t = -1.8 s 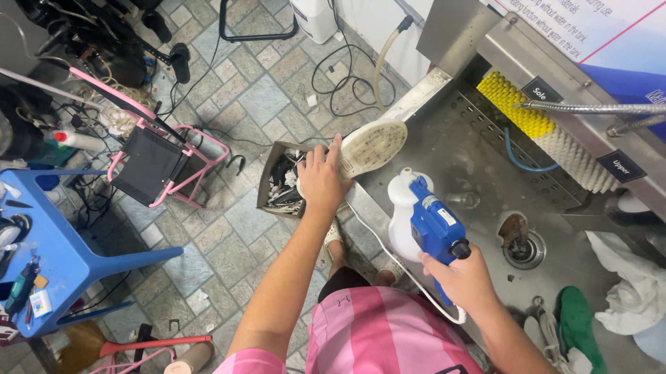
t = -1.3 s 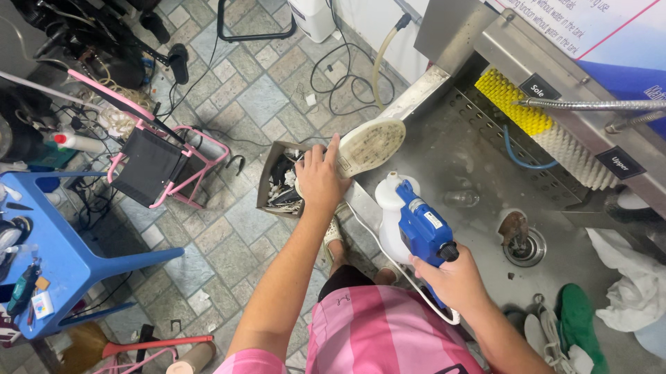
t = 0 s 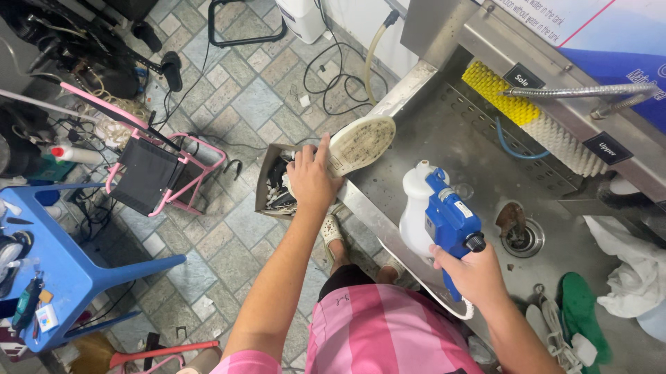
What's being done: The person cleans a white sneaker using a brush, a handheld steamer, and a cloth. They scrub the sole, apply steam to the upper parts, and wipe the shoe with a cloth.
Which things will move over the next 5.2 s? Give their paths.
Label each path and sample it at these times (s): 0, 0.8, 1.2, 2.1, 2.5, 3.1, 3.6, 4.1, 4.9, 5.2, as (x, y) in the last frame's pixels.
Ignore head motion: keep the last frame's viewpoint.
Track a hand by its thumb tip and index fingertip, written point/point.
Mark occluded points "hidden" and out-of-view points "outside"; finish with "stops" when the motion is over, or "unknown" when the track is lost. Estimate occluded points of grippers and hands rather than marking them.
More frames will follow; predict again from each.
blue and white handheld spray gun (steamer): (442, 219) (428, 222) (413, 229) (435, 227) (450, 226) (447, 221) (439, 217) (438, 220) (414, 216) (412, 221)
right hand: (435, 249)/(437, 246) (423, 255)/(425, 252) (413, 262)/(415, 259) (429, 260)/(431, 258) (443, 260)/(445, 258) (438, 255)/(441, 255) (428, 250)/(431, 247) (430, 253)/(432, 254) (413, 252)/(417, 247) (410, 255)/(415, 253)

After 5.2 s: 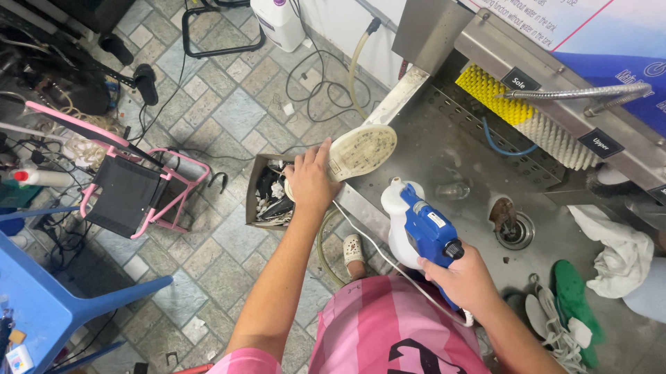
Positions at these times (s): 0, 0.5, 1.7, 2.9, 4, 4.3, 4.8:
blue and white handheld spray gun (steamer): (421, 228) (415, 229) (413, 235) (426, 235) (410, 240) stops
left hand: (336, 183)/(327, 138) (336, 183)/(327, 139) (338, 187)/(327, 139) (342, 189)/(325, 139) (323, 202)/(309, 162) stops
right hand: (423, 261)/(427, 259) (417, 263)/(420, 256) (415, 267)/(418, 257) (427, 268)/(429, 265) (414, 274)/(417, 269) (410, 273)/(411, 267) (407, 275)/(409, 264)

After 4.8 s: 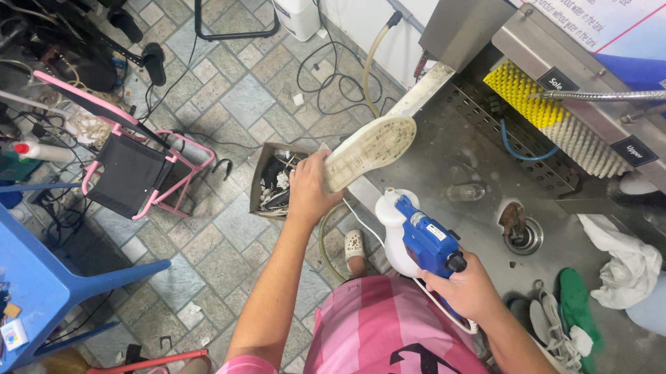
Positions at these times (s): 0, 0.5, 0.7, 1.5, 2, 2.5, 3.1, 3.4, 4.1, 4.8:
white sneaker: (366, 153) (366, 153) (365, 153) (366, 153) (366, 152) (366, 152) (364, 154) (364, 154) (341, 149) (289, 178)
blue and white handheld spray gun (steamer): (421, 239) (425, 242) (426, 240) (422, 236) (423, 237) (422, 235) (417, 240) (418, 238) (415, 215) hidden
left hand: (339, 195)/(328, 154) (341, 194)/(329, 154) (341, 195)/(329, 153) (341, 195)/(329, 153) (342, 193)/(330, 152) (341, 193)/(328, 152) (340, 196)/(324, 154) (340, 196)/(323, 155) (328, 191)/(303, 164) (302, 226)/(275, 208)
right hand: (422, 273)/(424, 262) (426, 276)/(429, 267) (428, 275)/(430, 269) (423, 272)/(426, 264) (425, 273)/(427, 263) (423, 271)/(426, 261) (420, 274)/(422, 260) (417, 273)/(421, 261) (410, 251)/(409, 235) unknown

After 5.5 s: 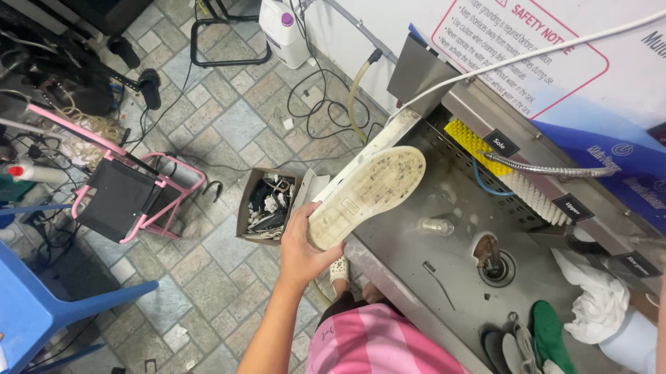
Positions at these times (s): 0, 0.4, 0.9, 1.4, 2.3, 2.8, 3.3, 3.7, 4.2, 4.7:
white sneaker: (364, 197) (366, 197) (381, 212) (441, 257) (344, 208) (324, 202) (328, 195) (330, 194) (330, 191) (331, 188)
small white sponge: (553, 368) (553, 368) (553, 368) outside (427, 224) (356, 176) (310, 206) (327, 208) (316, 191) (306, 200)
left hand: (341, 244)/(317, 206) (346, 243)/(323, 207) (356, 249)/(342, 211) (410, 286)/(404, 245) (325, 250)/(303, 217) (310, 242)/(290, 209) (309, 240)/(291, 204) (311, 235)/(293, 201) stops

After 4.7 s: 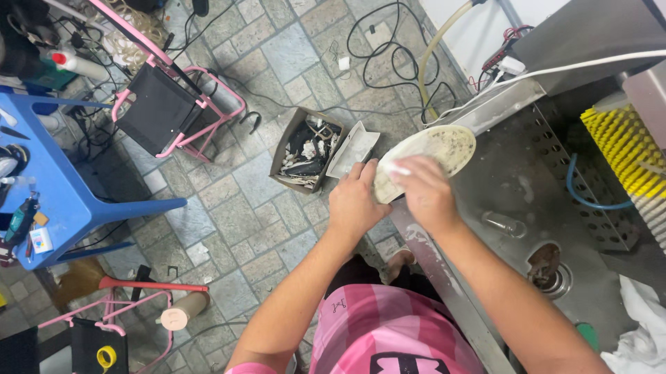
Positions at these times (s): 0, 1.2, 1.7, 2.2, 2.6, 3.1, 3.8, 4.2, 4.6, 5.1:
small white sponge: (398, 170) (428, 154) (404, 176) (426, 160) (408, 159) (408, 176) (395, 168) (403, 184) (403, 184) (401, 193)
right hand: (413, 173)/(405, 169) (425, 167)/(422, 159) (414, 183)/(404, 178) (424, 169)/(425, 156) (402, 172)/(402, 160) (403, 188)/(402, 180) (393, 176)/(397, 174) (399, 190)/(400, 186) (399, 190)/(403, 191) (402, 198)/(402, 195)

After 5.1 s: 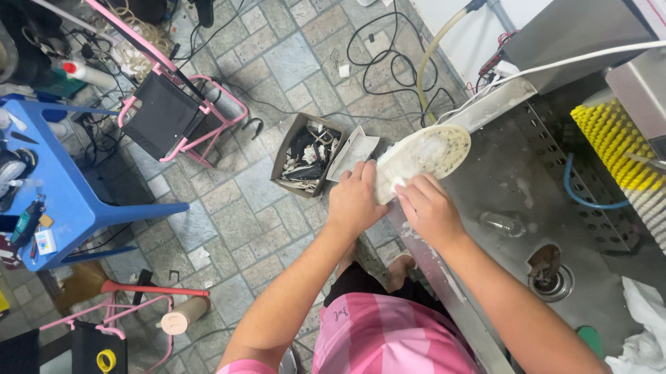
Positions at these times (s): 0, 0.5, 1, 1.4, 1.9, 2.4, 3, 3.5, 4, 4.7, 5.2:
white sneaker: (419, 161) (426, 169) (424, 173) (424, 173) (422, 168) (422, 170) (425, 169) (432, 171) stops
small white sponge: (398, 186) (398, 172) (395, 163) (393, 163) (396, 164) (395, 164) (425, 166) (441, 150) (432, 160) (468, 160) (470, 141)
left hand: (385, 211)/(372, 165) (388, 210)/(380, 164) (380, 205)/(379, 167) (383, 205)/(376, 168) (381, 205)/(378, 163) (381, 206)/(374, 168) (382, 205)/(378, 161) (395, 212)/(388, 161) (396, 209)/(390, 161) (397, 209)/(391, 161) (400, 216)/(386, 172)
right hand: (399, 194)/(399, 190) (404, 181)/(399, 175) (404, 172)/(396, 166) (402, 168)/(395, 165) (402, 174)/(399, 173) (400, 167)/(395, 163) (432, 175)/(431, 170) (442, 163)/(438, 157) (440, 162)/(436, 158) (473, 165)/(478, 162) (462, 144)/(467, 141)

